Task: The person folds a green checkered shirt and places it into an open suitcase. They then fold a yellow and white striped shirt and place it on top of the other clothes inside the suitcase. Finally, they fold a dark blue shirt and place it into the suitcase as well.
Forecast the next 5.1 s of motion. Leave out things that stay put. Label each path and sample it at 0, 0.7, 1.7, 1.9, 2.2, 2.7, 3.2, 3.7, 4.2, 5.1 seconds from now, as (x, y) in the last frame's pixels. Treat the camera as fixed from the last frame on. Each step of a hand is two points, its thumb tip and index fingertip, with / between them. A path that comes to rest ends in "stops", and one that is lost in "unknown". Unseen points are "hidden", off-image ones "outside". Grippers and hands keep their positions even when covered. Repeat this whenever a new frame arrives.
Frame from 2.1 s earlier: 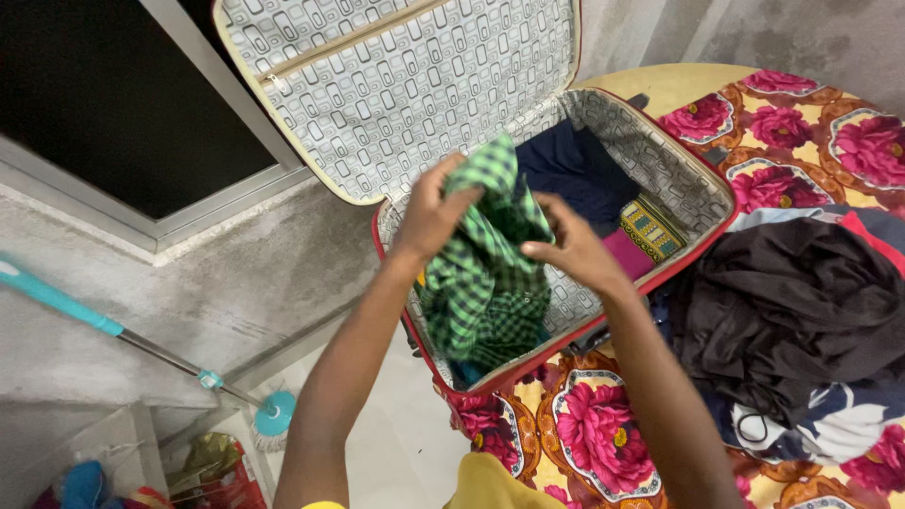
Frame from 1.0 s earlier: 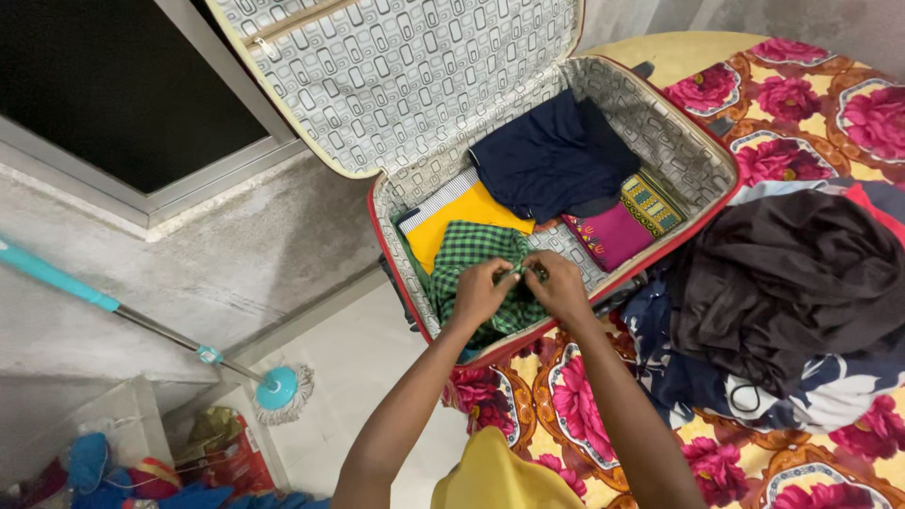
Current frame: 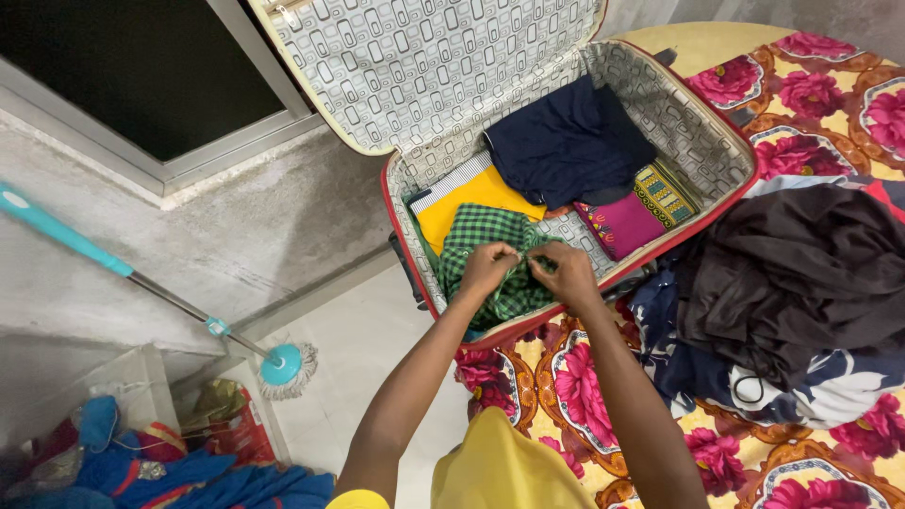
green checkered shirt: (493, 263) (507, 265) (500, 259) (500, 260) (501, 262) (512, 259) stops
left hand: (520, 256)/(518, 257) (510, 278)/(505, 268) (521, 261)/(514, 259) (521, 263)/(513, 266) (519, 259)/(519, 263) (524, 271)/(504, 280) (532, 257)/(522, 260) (532, 254)/(523, 249) (530, 256)/(525, 254) (529, 261)/(527, 262)
right hand: (531, 264)/(532, 252) (558, 243)/(551, 233) (529, 263)/(531, 255) (532, 266)/(535, 258) (536, 263)/(536, 254) (572, 236)/(573, 236) (566, 244)/(569, 238) (546, 255)/(547, 247) (538, 255)/(540, 251) (542, 259)/(543, 254)

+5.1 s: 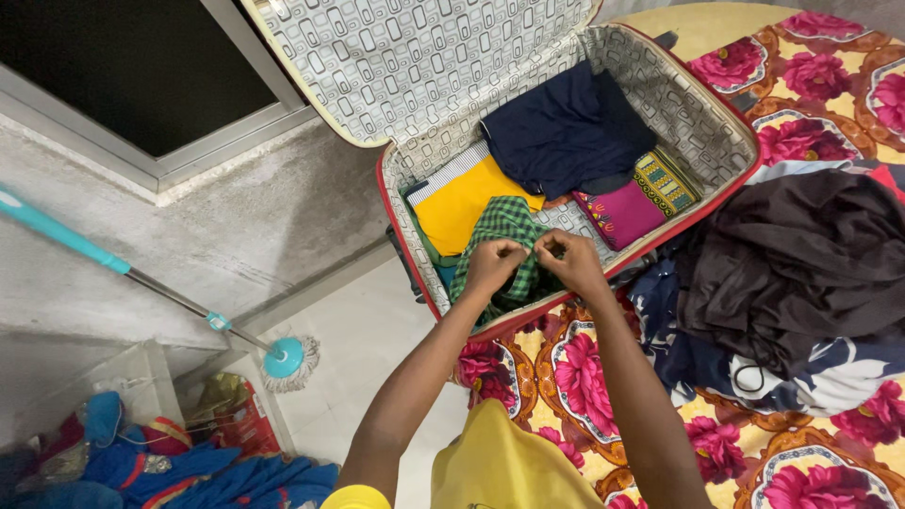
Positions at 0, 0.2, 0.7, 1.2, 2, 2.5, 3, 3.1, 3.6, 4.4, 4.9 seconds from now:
green checkered shirt: (506, 254) (508, 252) (521, 253) (527, 231) (501, 235) (503, 236) (505, 239) (504, 240) (501, 244) (505, 252) (505, 251)
left hand: (526, 253)/(524, 255) (528, 254)/(525, 259) (500, 241)/(501, 248) (541, 173)/(516, 165) (514, 248)/(507, 243) (510, 251)/(502, 249) (507, 256)/(508, 253) (507, 257)/(506, 256) (478, 243)/(480, 241) (512, 251)/(507, 251) (516, 253)/(509, 252)
right hand: (539, 251)/(540, 247) (540, 252)/(541, 249) (567, 233)/(566, 231) (582, 201)/(571, 198) (521, 252)/(525, 240) (517, 250)/(523, 242) (522, 259)/(523, 252) (521, 259)/(521, 253) (536, 246)/(535, 242) (523, 250)/(523, 239) (529, 256)/(531, 244)

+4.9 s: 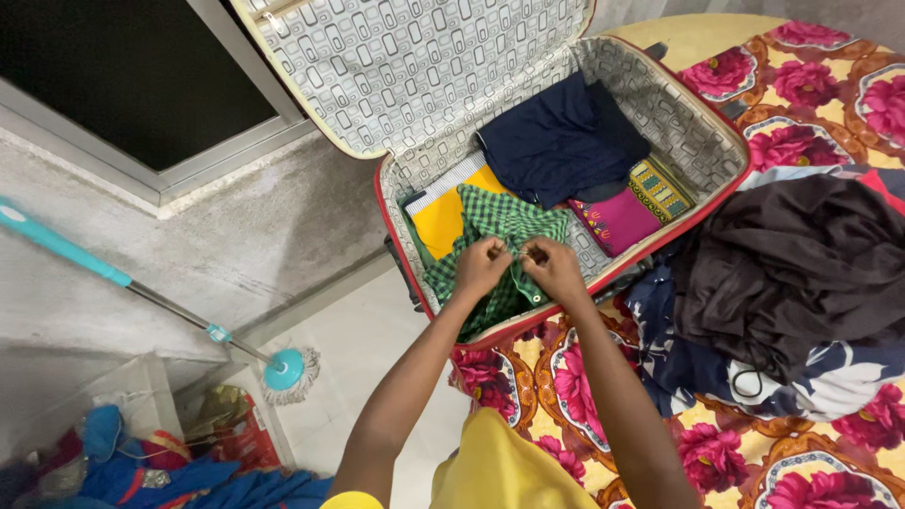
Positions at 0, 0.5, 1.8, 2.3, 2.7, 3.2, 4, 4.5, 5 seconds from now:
green checkered shirt: (501, 254) (495, 251) (496, 259) (497, 258) (497, 260) (499, 261) (535, 231) (528, 236) (528, 245)
left hand: (511, 256)/(505, 256) (496, 254)/(490, 256) (511, 252)/(502, 249) (512, 250)/(507, 246) (512, 253)/(507, 252) (497, 253)/(486, 242) (513, 300)/(504, 289) (475, 202)/(469, 201) (490, 323)/(488, 302)
right hand: (524, 259)/(526, 248) (520, 259)/(523, 252) (520, 254)/(524, 247) (522, 255)/(524, 247) (522, 257)/(525, 249) (548, 242)/(549, 241) (671, 93)/(688, 91) (527, 309)/(520, 279) (553, 293)/(550, 287)

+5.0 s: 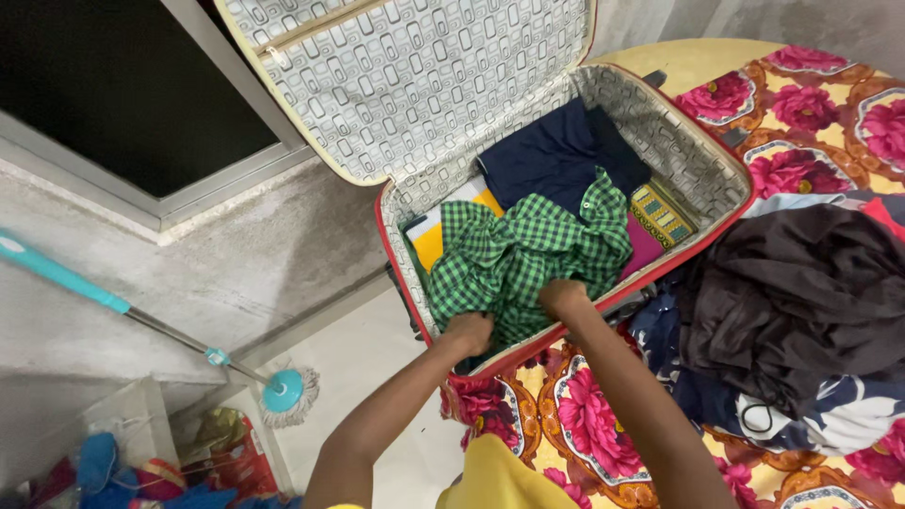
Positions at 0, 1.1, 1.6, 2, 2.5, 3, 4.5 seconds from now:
green checkered shirt: (526, 262) (519, 258) (535, 248) (530, 256) (513, 278) (508, 273) (547, 247)
left hand: (489, 340)/(487, 319) (500, 228)/(487, 253) (486, 263)/(492, 260) (500, 287)/(497, 250) (516, 277)/(517, 249) (450, 230)/(458, 237) (536, 270)/(531, 256)
right hand: (552, 309)/(548, 303) (538, 271)/(535, 229) (639, 187)/(625, 163) (581, 229)/(561, 210) (529, 265)/(521, 226) (548, 277)/(547, 230) (575, 225)/(595, 173)

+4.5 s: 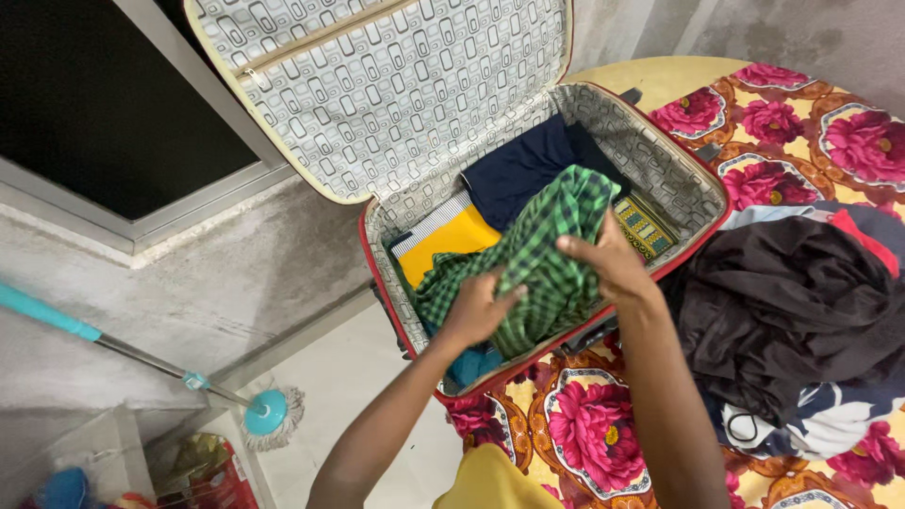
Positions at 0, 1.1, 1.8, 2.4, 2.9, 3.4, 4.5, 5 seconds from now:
green checkered shirt: (534, 266) (473, 258) (568, 239) (525, 206) (547, 259) (522, 227) (525, 248) (531, 249)
left hand: (525, 289)/(519, 274) (526, 239)/(497, 172) (505, 275)/(493, 238) (474, 169)/(460, 156) (478, 254)/(462, 240) (413, 200)/(388, 192) (382, 223)/(368, 222) (514, 218)/(491, 155)
right hand: (561, 244)/(578, 192) (523, 214)/(517, 227) (624, 138)/(612, 155) (578, 190)/(597, 137) (611, 186)/(597, 175) (653, 140)/(648, 133) (674, 160)/(678, 152) (534, 197)/(535, 154)

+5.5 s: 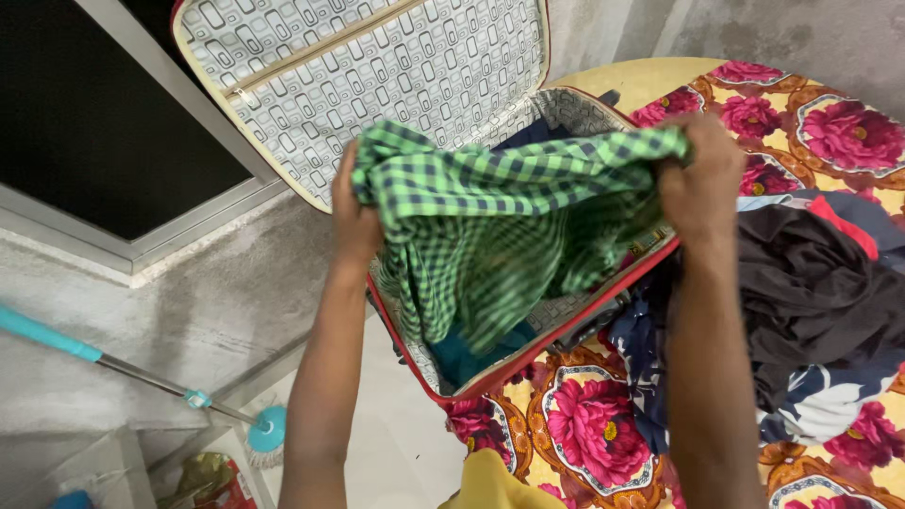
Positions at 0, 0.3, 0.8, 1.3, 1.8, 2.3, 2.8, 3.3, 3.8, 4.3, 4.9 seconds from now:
green checkered shirt: (495, 219) (505, 188) (491, 189) (477, 206) (691, 252) (735, 275) (751, 300) (762, 312) stops
left hand: (396, 175)/(376, 131) (427, 192)/(424, 154) (478, 193)/(470, 167) (427, 185)/(426, 168) (622, 255)/(645, 229) (706, 292)/(693, 243) (706, 316)/(694, 273) (644, 276)/(643, 252) (479, 306)/(477, 281) (465, 304)/(467, 276) (533, 330)/(534, 310)
right hand: (666, 148)/(664, 133) (647, 132)/(648, 115) (514, 299)/(535, 213) (633, 269)/(616, 250) (815, 275)/(808, 244) (723, 303)/(780, 271) (719, 320)/(774, 301) (795, 271)/(811, 280) (561, 274)/(564, 273) (590, 249)/(589, 252) (593, 248)/(588, 253)

